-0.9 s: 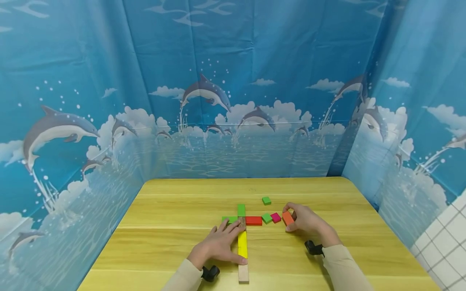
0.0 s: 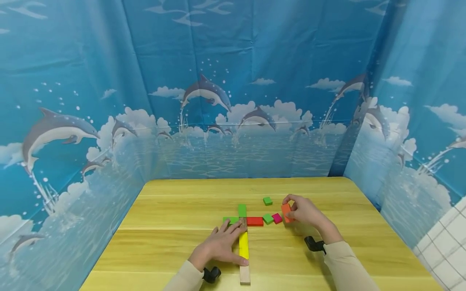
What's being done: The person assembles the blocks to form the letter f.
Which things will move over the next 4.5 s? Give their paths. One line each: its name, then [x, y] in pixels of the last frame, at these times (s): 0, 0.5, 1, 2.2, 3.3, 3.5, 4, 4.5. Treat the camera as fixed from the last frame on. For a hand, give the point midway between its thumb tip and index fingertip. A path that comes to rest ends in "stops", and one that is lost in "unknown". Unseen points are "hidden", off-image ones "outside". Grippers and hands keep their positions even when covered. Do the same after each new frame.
orange rectangular block: [287, 213] [277, 202] [271, 193] [258, 194] [247, 199] stops
right hand: [292, 210] [282, 198] [275, 191] [264, 191] [256, 197] [255, 197] [255, 196] [260, 189]

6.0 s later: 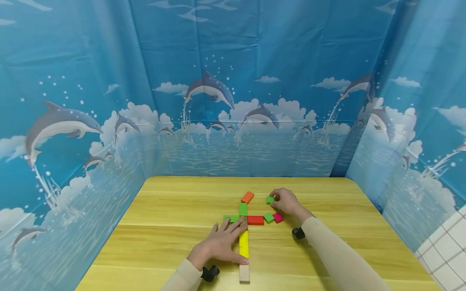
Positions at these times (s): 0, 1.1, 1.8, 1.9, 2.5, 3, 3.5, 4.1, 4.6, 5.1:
small green square block: [270, 200] [262, 194] [258, 193] stops
right hand: [277, 200] [268, 194] [265, 193] [264, 193] [264, 193] [268, 192] [272, 195] [275, 211] [274, 221] [273, 221]

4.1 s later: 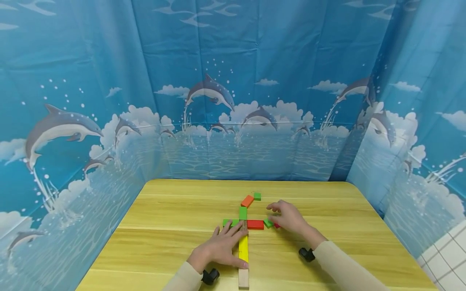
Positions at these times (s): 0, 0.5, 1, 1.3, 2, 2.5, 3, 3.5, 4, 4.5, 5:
small green square block: [268, 223] [269, 222] [269, 222] [269, 222] [270, 213] [269, 205] [266, 199] stops
right hand: [274, 214] [273, 223] [273, 223] [273, 223] [275, 214] [276, 204] [273, 198] stops

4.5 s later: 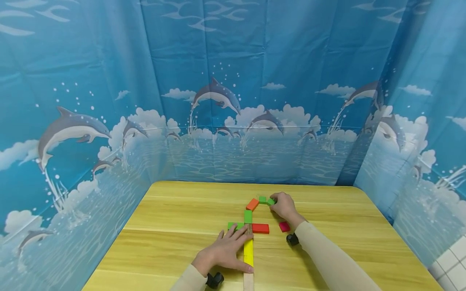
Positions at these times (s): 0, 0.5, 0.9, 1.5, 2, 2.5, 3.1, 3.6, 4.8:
right hand: [277, 202] [278, 201] [281, 201] [283, 209] [287, 217] [288, 226] [289, 229] [289, 231] [288, 224]

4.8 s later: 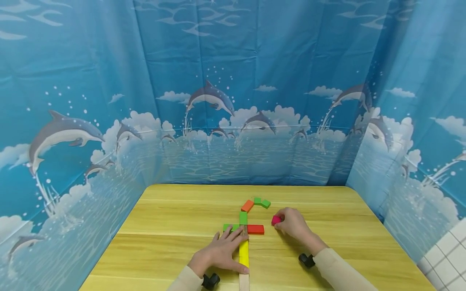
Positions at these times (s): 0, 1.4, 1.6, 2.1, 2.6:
small magenta square block: [276, 220] [273, 209] stops
right hand: [282, 223] [279, 212] stops

